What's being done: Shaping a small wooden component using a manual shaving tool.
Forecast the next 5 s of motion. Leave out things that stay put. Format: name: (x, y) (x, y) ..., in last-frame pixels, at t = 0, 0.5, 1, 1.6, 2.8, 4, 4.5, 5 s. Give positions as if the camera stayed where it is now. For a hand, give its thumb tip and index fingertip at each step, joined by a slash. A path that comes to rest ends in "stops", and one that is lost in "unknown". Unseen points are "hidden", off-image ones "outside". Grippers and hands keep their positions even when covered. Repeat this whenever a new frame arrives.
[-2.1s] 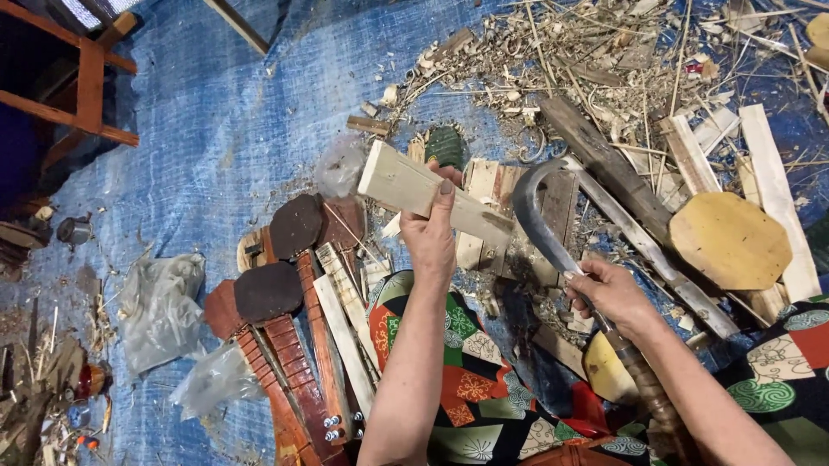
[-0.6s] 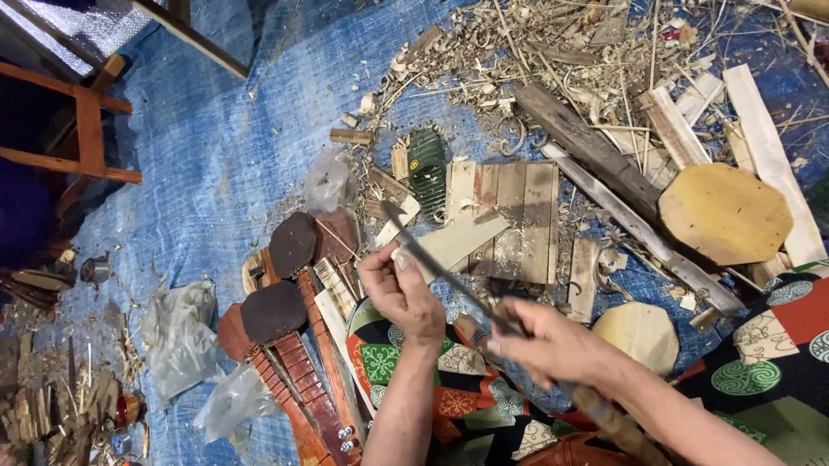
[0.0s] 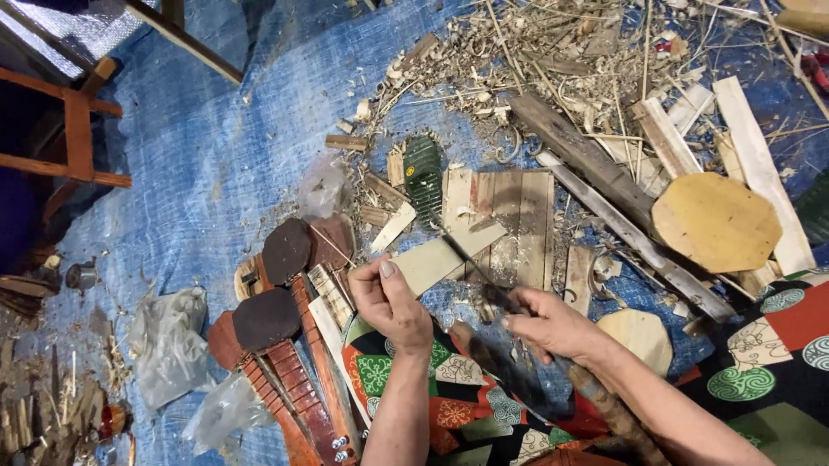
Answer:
pale tapered wooden plank: (438, 258) (437, 256) (444, 250) (446, 248) (439, 257) (415, 258) (422, 247) (439, 230)
hooked knife with long wooden handle: (528, 324) (529, 329) (517, 355) (522, 360) (553, 336) (606, 285) (727, 366) (729, 390)
left hand: (383, 264)/(385, 263) (384, 263)/(387, 263) (387, 263)/(388, 261) (390, 260)/(391, 259) (371, 261)/(383, 257) (365, 251)/(373, 246) (375, 230)/(365, 222) (410, 207)/(384, 186)
right hand: (505, 323)/(505, 321) (503, 337)/(504, 334) (498, 364)/(504, 357) (496, 374)/(507, 364) (512, 318)/(517, 317) (636, 280)/(632, 279) (699, 284)/(688, 285) (681, 293)/(647, 306)

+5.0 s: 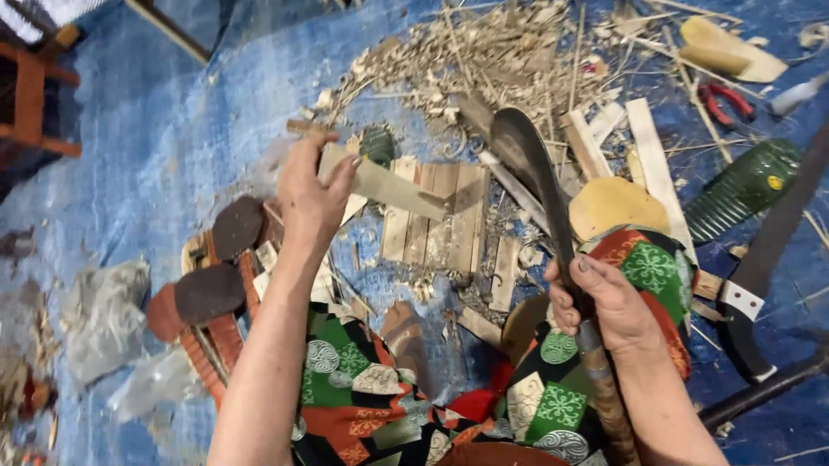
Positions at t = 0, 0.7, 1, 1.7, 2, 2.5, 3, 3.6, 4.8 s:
pale tapered wooden plank: (381, 185) (400, 202) (410, 206) (400, 228) (381, 210) (360, 251) (409, 243) (416, 262) (409, 260)
hooked knife with long wooden handle: (580, 298) (552, 303) (540, 292) (466, 338) (471, 346) (468, 340) (366, 427) stops
left hand: (358, 160)/(336, 136) (398, 190)/(387, 157) (415, 209)/(393, 188) (416, 233)/(404, 216) (392, 220)/(383, 209) (325, 226)/(325, 211) (366, 222)/(381, 205) (343, 218)/(334, 205) (345, 216)/(334, 207)
right hand: (576, 258)/(552, 272) (557, 225)/(526, 262) (570, 231)/(542, 264) (533, 271)/(529, 265) (526, 292)/(530, 270) (498, 287)/(500, 272) (445, 299)/(449, 261) (451, 305)/(458, 264) (456, 312)/(452, 268)

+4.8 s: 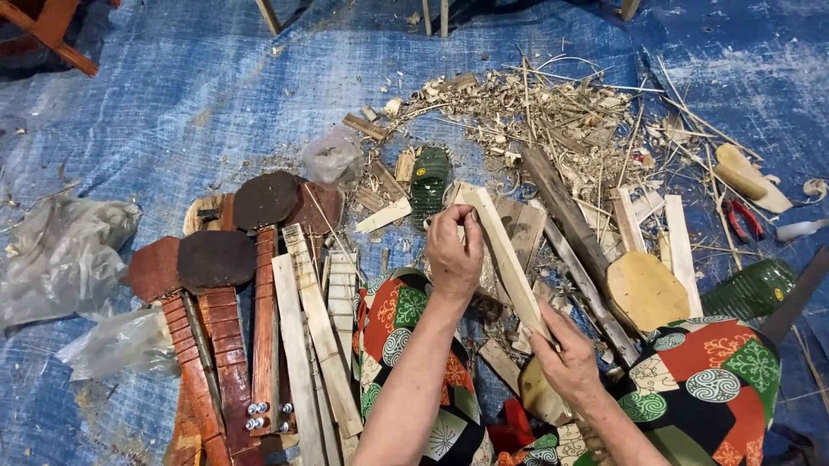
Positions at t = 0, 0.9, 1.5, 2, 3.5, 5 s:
pale tapered wooden plank: (513, 278) (515, 279) (514, 279) (528, 280) (534, 264) (542, 245)
left hand: (471, 219)/(465, 208) (474, 219)/(469, 208) (473, 220)/(468, 209) (464, 219)/(463, 208) (525, 245)/(530, 248) (519, 243)/(526, 245)
right hand: (534, 341)/(538, 298) (534, 342)/(540, 300) (534, 341)/(539, 300) (541, 338)/(549, 299) (546, 318)/(557, 287) (552, 300)/(545, 266)

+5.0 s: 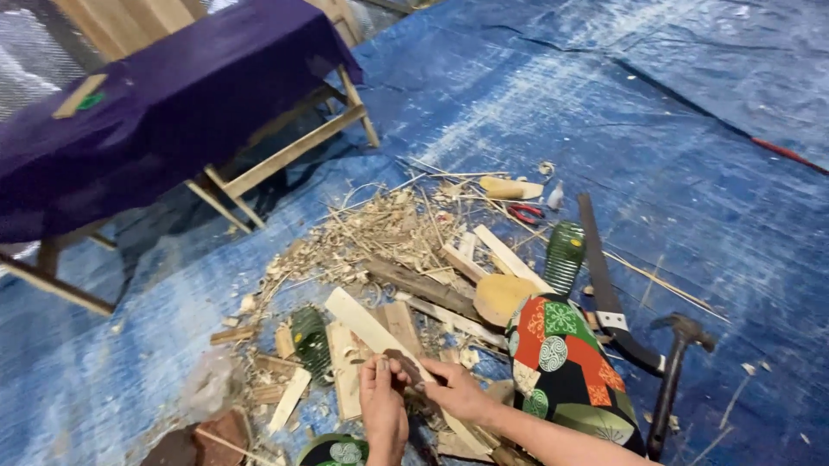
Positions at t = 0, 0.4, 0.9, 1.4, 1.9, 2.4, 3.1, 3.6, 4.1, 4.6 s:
pale tapered wooden plank: (395, 352) (399, 344) (388, 333) (398, 341) (415, 344) (414, 359) (461, 321) (368, 412) (307, 384) (313, 389)
hooked knife with long wooden handle: (417, 392) (417, 392) (417, 392) (417, 392) (417, 392) (417, 392) (417, 392) (465, 418) (457, 383) (422, 423)
left hand: (381, 362)/(388, 360) (398, 364)/(402, 360) (392, 369)/(395, 361) (392, 364)/(396, 360) (409, 364)/(412, 355) (393, 361)/(398, 361) (419, 406)/(419, 403) (323, 384)/(320, 367) (269, 374)/(261, 366) (238, 420)/(262, 399)
right hand: (429, 389)/(410, 365) (433, 386)/(416, 364) (423, 385)/(414, 354) (421, 402)/(406, 380) (426, 399)/(438, 414) (432, 412)/(439, 416) (454, 370)/(445, 364) (451, 435)/(446, 401) (474, 417)/(459, 414) (428, 458)/(420, 462)

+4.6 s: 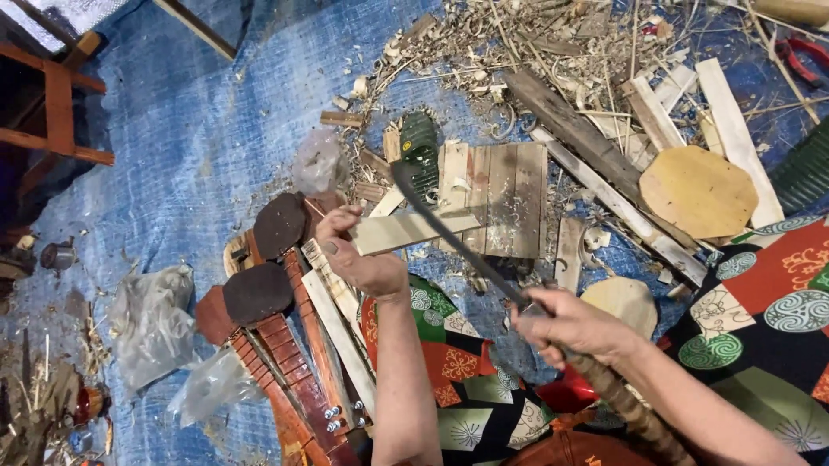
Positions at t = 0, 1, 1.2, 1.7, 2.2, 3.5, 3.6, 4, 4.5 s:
pale tapered wooden plank: (412, 229) (404, 237) (400, 235) (402, 232) (398, 241) (364, 239) (356, 240) (342, 242) (334, 255)
hooked knife with long wooden handle: (538, 316) (511, 310) (493, 326) (505, 314) (511, 311) (644, 259) (662, 255) (619, 242) (619, 242)
small slatted wooden stool: (494, 199) (494, 199) (494, 199) (494, 199) (494, 199) (494, 199) (494, 199) (494, 199) (472, 214)
left hand: (325, 244)/(352, 223) (311, 256)/(346, 252) (312, 254)/(345, 249) (312, 251)/(347, 246) (313, 253)/(345, 249) (326, 216)/(330, 211) (322, 219)/(327, 212) (311, 221)/(313, 216) (311, 230)/(312, 224)
right hand: (523, 319)/(511, 313) (494, 315)/(506, 318) (482, 338)/(490, 338) (488, 324)/(497, 325) (496, 314)/(506, 317) (610, 250)/(627, 242) (627, 249)/(643, 240) (569, 238)/(583, 213) (539, 219)/(571, 218)

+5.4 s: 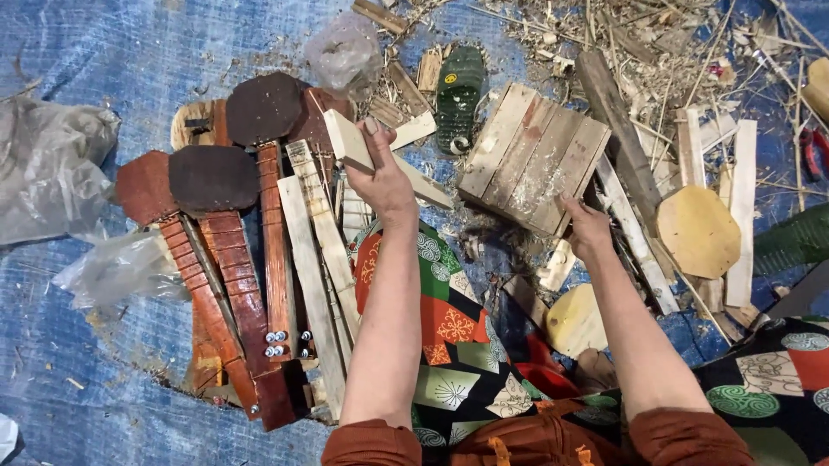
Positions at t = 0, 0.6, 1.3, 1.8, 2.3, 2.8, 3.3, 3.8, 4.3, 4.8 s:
pale tapered wooden plank: (386, 160) (407, 160) (457, 198) (489, 254) (501, 256) (504, 261) (506, 260) (500, 265) (498, 266) (492, 270)
hooked knife with long wooden handle: (624, 259) (621, 255) (638, 279) (609, 311) (577, 313) (572, 314) (560, 311) (553, 313) (551, 313) (548, 321)
left hand: (374, 123)/(375, 121) (387, 121)/(393, 121) (487, 192)/(475, 177) (509, 248)/(488, 224) (525, 242)/(499, 223) (529, 245)/(504, 235) (540, 273)/(504, 235) (520, 256)/(502, 241) (518, 252)/(499, 244) (512, 252)/(496, 249)
right hand: (567, 189)/(570, 202) (597, 249)/(609, 231) (619, 238)/(604, 240) (568, 319)/(537, 238) (547, 322)/(521, 245) (527, 311)/(520, 243) (518, 305)/(509, 245) (514, 312)/(503, 250) (514, 315)/(503, 254) (510, 318)/(498, 255)

